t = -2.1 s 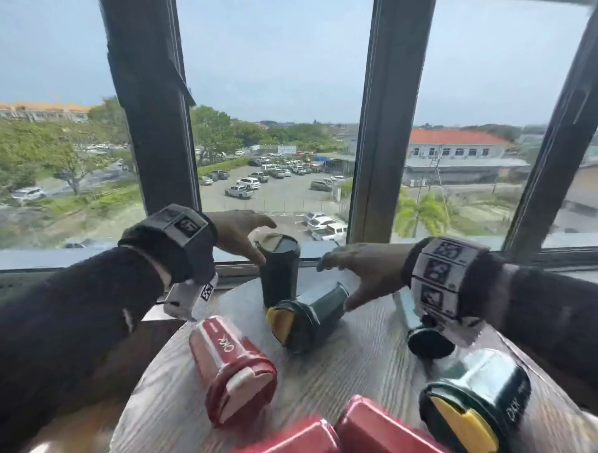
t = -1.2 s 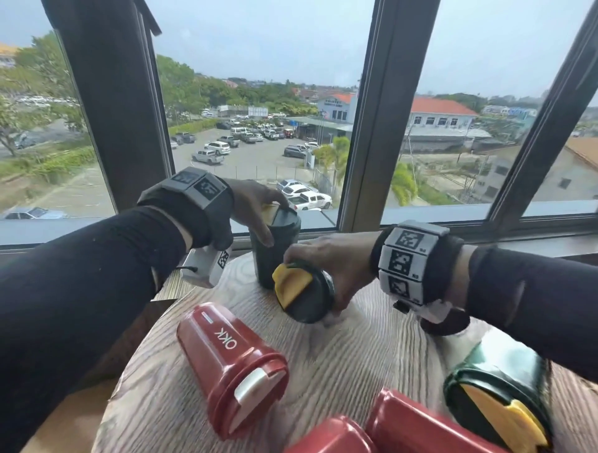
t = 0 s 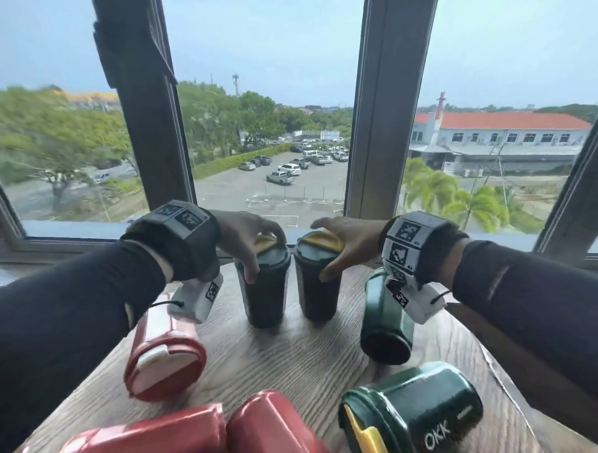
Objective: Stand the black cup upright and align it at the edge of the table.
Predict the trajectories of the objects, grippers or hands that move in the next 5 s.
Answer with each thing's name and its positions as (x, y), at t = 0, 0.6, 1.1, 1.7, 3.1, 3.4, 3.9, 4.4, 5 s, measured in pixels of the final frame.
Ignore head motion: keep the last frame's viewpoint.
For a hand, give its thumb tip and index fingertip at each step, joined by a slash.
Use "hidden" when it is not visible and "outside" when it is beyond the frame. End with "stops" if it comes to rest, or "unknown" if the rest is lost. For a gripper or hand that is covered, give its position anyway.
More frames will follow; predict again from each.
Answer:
dark green cup with yellow lid flap: (319, 276) (318, 279) (311, 281) (303, 282) outside stops
dark green cup with yellow lid flap: (386, 319) (386, 319) (386, 319) (386, 319) (391, 311) (394, 310) (408, 322) (390, 316) (368, 314)
left hand: (254, 280)/(287, 246) (270, 279)/(275, 239) (272, 280)/(274, 243) (278, 280)/(279, 237) outside/(383, 382) outside/(385, 382) outside/(384, 390) outside/(384, 391) outside/(385, 379)
right hand: (319, 277)/(311, 226) (317, 282)/(309, 235) (316, 286)/(307, 238) (316, 287)/(308, 227) (396, 296)/(393, 276) (406, 295)/(397, 275) (417, 327)/(401, 289) (410, 322)/(375, 264) (384, 315)/(358, 260)

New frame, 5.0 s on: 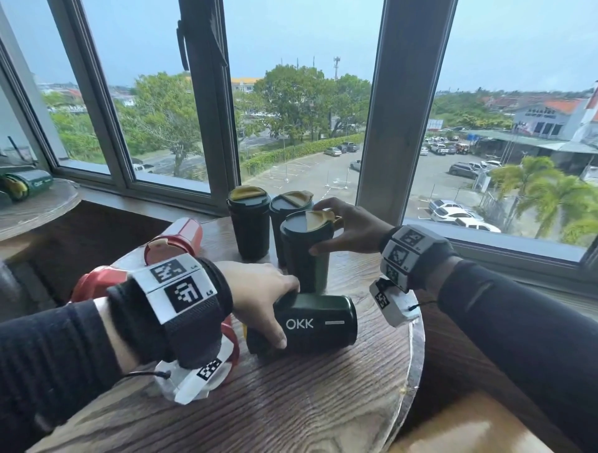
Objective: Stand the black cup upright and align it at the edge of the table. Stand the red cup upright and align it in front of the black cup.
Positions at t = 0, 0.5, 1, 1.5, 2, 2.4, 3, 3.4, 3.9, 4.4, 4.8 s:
dark green cup with yellow lid flap: (306, 251) (308, 252) (314, 244) (310, 237) (314, 229) (313, 227) (313, 228) (309, 235) stops
dark green cup with yellow lid flap: (304, 323) (304, 322) (295, 305) (297, 308) (300, 289) (300, 288) (298, 289) (288, 269) stops
red cup with white lid flap: (227, 347) (227, 347) (227, 347) (227, 347) (227, 347) (227, 347) (227, 347) (227, 347) (227, 347) (246, 321) (241, 307)
left hand: (288, 344)/(294, 293) (272, 361)/(292, 295) (298, 310)/(316, 251) (314, 310)/(315, 242) (324, 288)/(304, 231) (320, 285)/(301, 230) (313, 291)/(296, 227) (242, 288)/(258, 251) (125, 321)/(172, 275) (116, 321)/(154, 281) (118, 317)/(154, 278)
right hand: (311, 250)/(313, 210) (315, 252)/(314, 211) (321, 242)/(322, 207) (322, 238)/(320, 211) (324, 237)/(320, 211) (324, 238)/(320, 210) (323, 233)/(323, 208) (306, 218)/(307, 193) (157, 316)/(202, 268) (136, 365)/(219, 321) (132, 323)/(220, 273)

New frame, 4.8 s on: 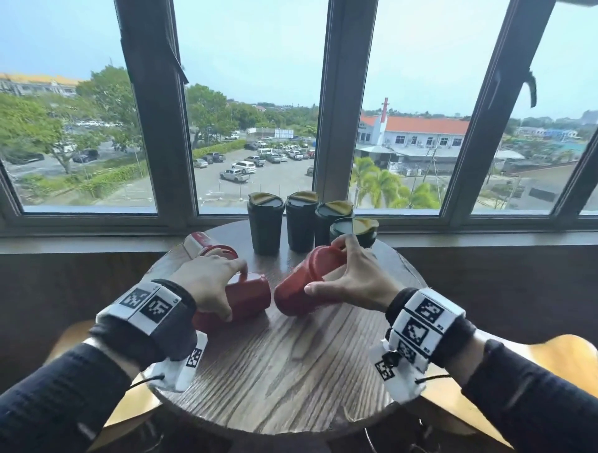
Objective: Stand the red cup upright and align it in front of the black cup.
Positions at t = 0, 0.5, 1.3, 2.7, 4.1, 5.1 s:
red cup with white lid flap: (307, 282) (313, 286) (324, 275) (323, 273) (323, 274) (319, 279)
red cup with white lid flap: (235, 300) (235, 300) (235, 300) (229, 297) (271, 267) (273, 265)
left hand: (235, 314)/(246, 274) (235, 312)/(247, 272) (235, 313)/(246, 269) (216, 334)/(217, 276) (282, 264)/(270, 225) (257, 264)/(252, 221)
right hand: (306, 289)/(330, 245) (295, 281)/(322, 235) (309, 276)/(349, 240) (306, 275)/(346, 237) (308, 273)/(343, 238) (306, 259)/(338, 217)

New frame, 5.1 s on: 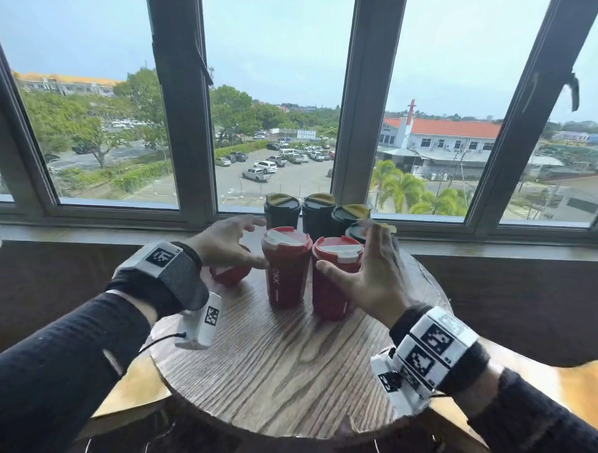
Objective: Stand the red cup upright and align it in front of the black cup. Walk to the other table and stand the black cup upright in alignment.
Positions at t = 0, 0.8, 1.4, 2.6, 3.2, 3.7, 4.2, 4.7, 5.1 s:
red cup with white lid flap: (286, 268) (286, 268) (285, 267) (281, 265) (275, 263) (283, 267) (279, 266) stops
red cup with white lid flap: (229, 271) (179, 244) (187, 218) (245, 233) (245, 234) (242, 248) stops
left hand: (269, 267)/(267, 224) (212, 279)/(251, 241) (231, 237)/(243, 206) (267, 230)/(260, 209) (259, 224)/(261, 190) (276, 268)/(311, 227) (274, 266)/(311, 230) (268, 249)/(299, 216) (176, 279)/(194, 242)
right hand: (317, 265)/(354, 224) (252, 258)/(295, 231) (258, 260)/(294, 229) (254, 258)/(289, 230) (256, 257)/(304, 203) (308, 268)/(362, 239) (305, 265)/(356, 236) (301, 267)/(365, 226) (189, 280)/(226, 240)

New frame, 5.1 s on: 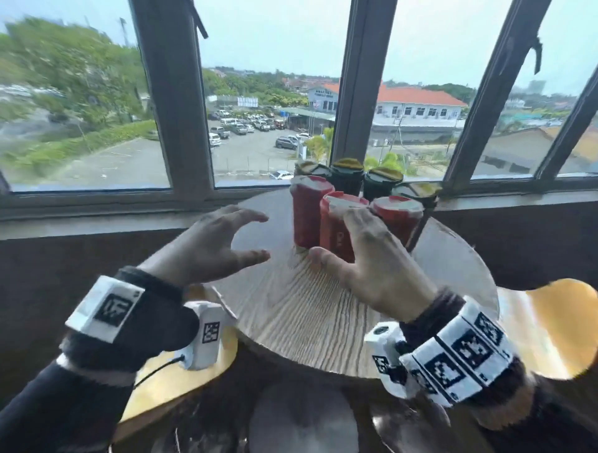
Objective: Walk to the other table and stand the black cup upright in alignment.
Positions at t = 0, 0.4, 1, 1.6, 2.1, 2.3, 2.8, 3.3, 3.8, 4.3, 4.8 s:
left hand: (272, 254)/(272, 216) outside unknown
right hand: (310, 251)/(326, 208) outside outside unknown

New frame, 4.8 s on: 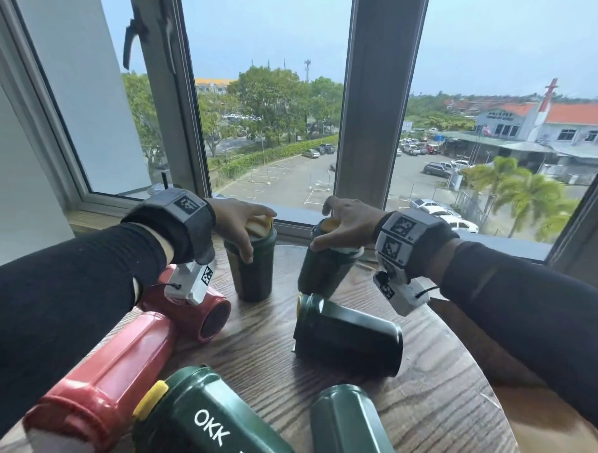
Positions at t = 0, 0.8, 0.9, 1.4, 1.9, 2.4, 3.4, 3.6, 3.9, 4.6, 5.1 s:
dark green cup with yellow lid flap: (251, 260) (256, 268) (257, 269) (258, 269) (258, 269) (263, 275) stops
dark green cup with yellow lid flap: (327, 262) (310, 265) (311, 266) stops
dark green cup with yellow lid flap: (348, 336) (348, 336) (348, 336) (348, 336) (348, 336) (348, 336) (343, 341) (358, 341) (383, 339) (387, 348) (357, 325)
left hand: (251, 260)/(275, 215) (262, 267)/(274, 229) (265, 266)/(274, 228) (270, 268)/(274, 223) (274, 264)/(273, 218) (283, 287)/(296, 259) outside outside outside outside outside
right hand: (309, 244)/(320, 218) (301, 268)/(299, 229) (303, 269)/(301, 228) (303, 271)/(301, 231) (301, 272)/(307, 224) (335, 293)/(344, 271) (331, 360)/(332, 299) (347, 366)/(334, 296) (391, 367)/(380, 297) (409, 373)/(387, 286) (362, 347)/(363, 275)

